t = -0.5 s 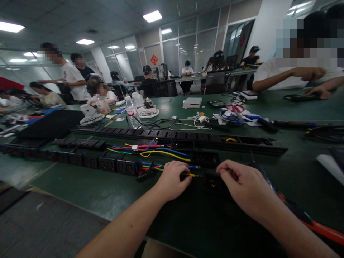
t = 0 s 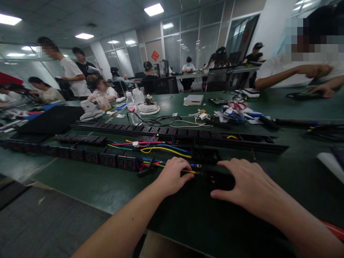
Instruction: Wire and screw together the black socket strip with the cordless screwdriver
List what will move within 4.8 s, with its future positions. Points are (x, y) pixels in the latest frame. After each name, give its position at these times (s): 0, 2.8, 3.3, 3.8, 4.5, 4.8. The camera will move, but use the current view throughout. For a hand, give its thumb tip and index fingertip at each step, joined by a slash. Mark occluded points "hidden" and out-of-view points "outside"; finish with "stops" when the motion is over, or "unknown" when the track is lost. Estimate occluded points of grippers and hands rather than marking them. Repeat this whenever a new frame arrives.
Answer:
left hand: (193, 176)/(191, 173) (202, 197)/(210, 200) (210, 205)/(213, 197) (201, 198)/(205, 193) (205, 199)/(210, 194) (206, 197)/(205, 182)

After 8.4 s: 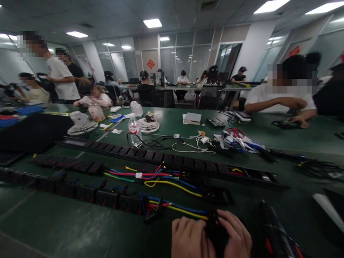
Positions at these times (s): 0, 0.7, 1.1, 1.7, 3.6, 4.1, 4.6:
black and orange cordless screwdriver: (279, 238) (279, 238) (279, 238) outside hidden outside outside
black wired terminal end module: (216, 229) (227, 227) stops
left hand: (200, 231)/(207, 227) (199, 231)/(204, 223) (203, 234)/(206, 225) (203, 234)/(205, 225) (189, 222)/(191, 216) (179, 211)/(183, 210) (180, 213)/(184, 213)
right hand: (212, 235)/(219, 219) outside outside outside unknown

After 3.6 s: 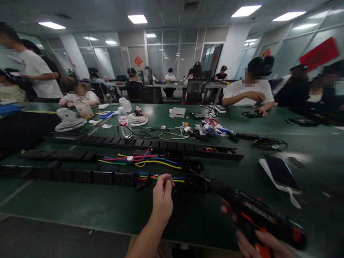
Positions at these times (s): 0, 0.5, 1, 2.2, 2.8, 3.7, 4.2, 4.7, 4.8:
left hand: (169, 179)/(171, 177) (163, 175)/(166, 176) stops

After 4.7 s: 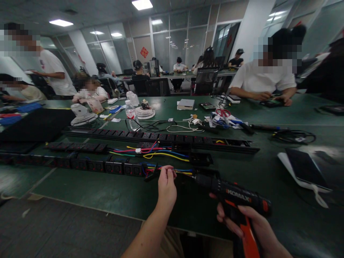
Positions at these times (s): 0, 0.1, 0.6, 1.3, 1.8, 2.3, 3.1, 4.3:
black and orange cordless screwdriver: (236, 199) (237, 198) (240, 200) (270, 192) (248, 172) stops
black wired terminal end module: (206, 174) (206, 174) (206, 174) (206, 174) (206, 177) (205, 180) (205, 183) (208, 180)
left hand: (170, 168)/(173, 169) (169, 168)/(172, 169) (170, 169)/(173, 170) (187, 169)/(189, 170) (188, 169)/(191, 172) (188, 173)/(195, 176) (188, 174)/(195, 176) (188, 173)/(197, 172)
right hand: (238, 204)/(217, 195) (238, 203)/(218, 195) (242, 200)/(220, 194) (267, 190)/(243, 179) (247, 169)/(232, 160) unknown

